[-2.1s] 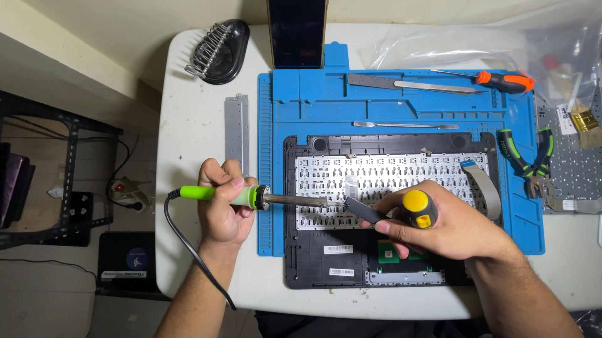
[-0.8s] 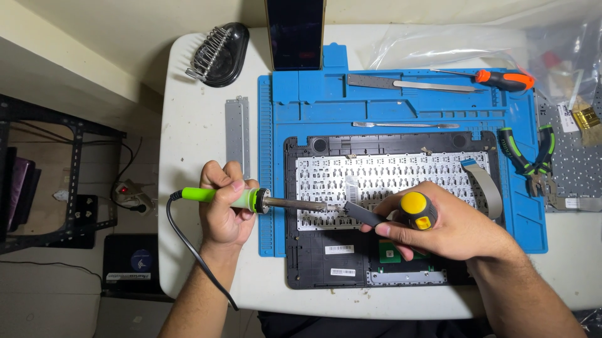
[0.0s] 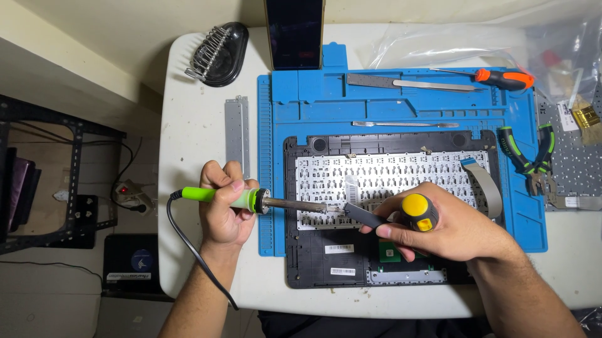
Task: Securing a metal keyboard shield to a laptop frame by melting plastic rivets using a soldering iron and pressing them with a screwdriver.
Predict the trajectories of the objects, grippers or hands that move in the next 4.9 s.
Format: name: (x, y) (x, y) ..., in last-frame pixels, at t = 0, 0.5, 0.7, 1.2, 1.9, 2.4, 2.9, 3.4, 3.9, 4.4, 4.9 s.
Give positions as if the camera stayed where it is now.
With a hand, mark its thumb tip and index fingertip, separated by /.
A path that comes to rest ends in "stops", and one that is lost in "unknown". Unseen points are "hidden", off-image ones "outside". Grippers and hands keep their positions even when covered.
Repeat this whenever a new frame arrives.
green soldering iron: (254, 200) (254, 200) (254, 200) (253, 199) (231, 187) (219, 176) (221, 173) (246, 187) (269, 210) stops
yellow and black screwdriver: (416, 214) (416, 215) (416, 215) (415, 215) (430, 212) (410, 107) (405, 91) (589, 199) (542, 224) (530, 227) (529, 226)
black plastic strip: (367, 217) (367, 218) (367, 218) (367, 220) (378, 213) (378, 111) (370, 117) stops
left hand: (239, 185)/(224, 193) (239, 185)/(224, 193) (239, 185)/(224, 193) (238, 185)/(224, 193) (211, 174)/(207, 184) (191, 170)/(194, 176) (199, 171)/(204, 167) (230, 196)/(221, 190) (256, 222)/(244, 223) (259, 223)/(247, 224) (258, 225)/(248, 226)
right hand: (376, 235)/(374, 241) (376, 236)/(371, 240) (375, 236)/(375, 242) (375, 236)/(371, 240) (387, 236)/(382, 239) (392, 140)/(403, 113) (386, 115)/(393, 88) outside (591, 255)/(536, 245) (560, 265)/(527, 251) (566, 264)/(529, 250)

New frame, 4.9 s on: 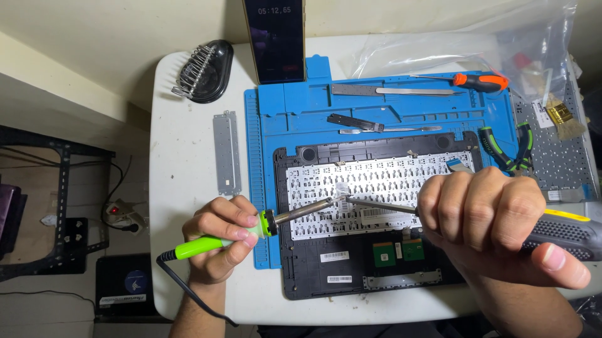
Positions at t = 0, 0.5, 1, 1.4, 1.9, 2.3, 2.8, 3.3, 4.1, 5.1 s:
green soldering iron: (263, 224) (262, 224) (220, 210) (208, 211) (209, 220) (211, 218) (216, 219) (226, 219) (231, 212) (213, 216)
yellow and black screwdriver: (503, 223) (505, 224) (476, 206) (398, 177) (382, 170) (381, 172) (378, 178) stops
left hand: (250, 238)/(240, 240) (249, 237)/(238, 239) (205, 216)/(193, 216) (192, 210)/(179, 221) (193, 218)/(178, 230) (195, 215)/(180, 228) (202, 215)/(186, 227) (215, 214)/(195, 226) (219, 208)/(202, 221) (206, 221)/(184, 221)
right hand: (536, 256)/(506, 245) (538, 256)/(507, 248) (520, 221)/(485, 227) (407, 164)/(401, 185) (391, 159)/(391, 176) (388, 163)/(389, 179) (374, 169)/(378, 188) stops

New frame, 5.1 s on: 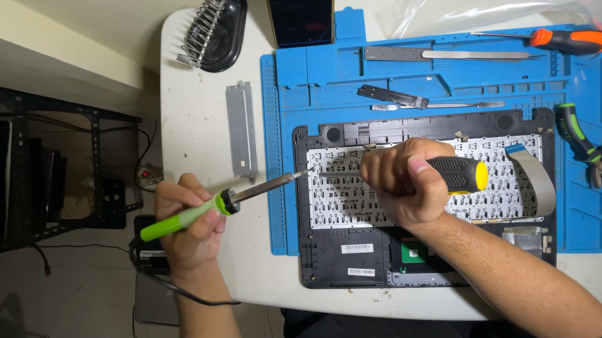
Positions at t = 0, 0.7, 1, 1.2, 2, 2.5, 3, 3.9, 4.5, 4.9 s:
green soldering iron: (223, 203) (239, 194) stops
left hand: (215, 209)/(193, 207) (224, 182)/(204, 203) stops
right hand: (408, 162)/(412, 186) (408, 163)/(411, 185) (406, 165)/(410, 187) (407, 167)/(410, 189) (406, 168)/(410, 190) (407, 168)/(409, 190) (406, 169)/(408, 192) (407, 169)/(408, 192) (403, 173)/(405, 198) (404, 173)/(406, 198)

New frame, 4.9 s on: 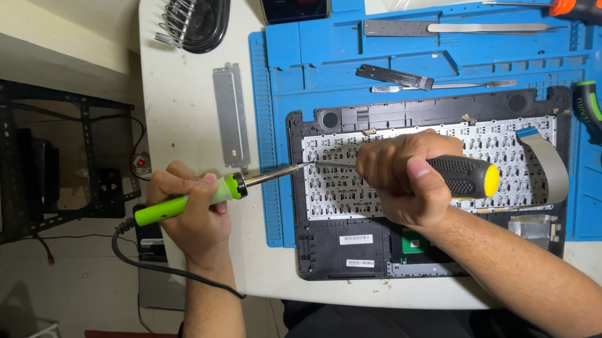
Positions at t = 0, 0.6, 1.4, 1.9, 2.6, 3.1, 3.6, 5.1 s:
green soldering iron: (230, 187) (234, 186) (233, 188) (232, 188) (235, 187) (234, 187) (231, 188) (212, 199)
left hand: (211, 175)/(194, 199) (213, 175)/(197, 198) (212, 177)/(195, 201) (211, 176)/(195, 199) (213, 177)/(197, 199) (213, 177)/(198, 199) (209, 178)/(193, 201) (189, 188)/(172, 209)

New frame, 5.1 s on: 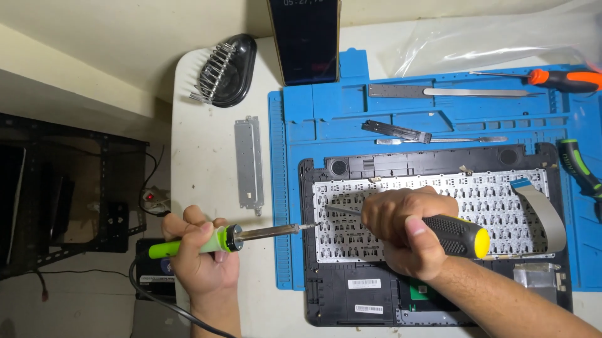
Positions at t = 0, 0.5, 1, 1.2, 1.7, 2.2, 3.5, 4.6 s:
green soldering iron: (228, 238) (228, 238) (228, 237) (227, 238) (225, 237) (221, 235) (224, 237) (238, 230)
yellow and black screwdriver: (420, 228) (418, 230) (419, 228) (419, 227) (419, 227) (425, 224) (407, 228) (407, 231)
left hand: (208, 228)/(191, 247) (209, 229)/(192, 247) (208, 228)/(192, 246) (208, 228)/(190, 246) (206, 228)/(189, 247) (202, 225)/(181, 244) (203, 227)/(182, 246) (223, 221)/(202, 241)
right hand: (405, 222)/(406, 243) (401, 221)/(401, 242) (403, 220)/(402, 241) (402, 220)/(402, 240) (403, 219)/(406, 240) (411, 219)/(417, 237) (391, 222)/(398, 242) (388, 225)/(393, 245)

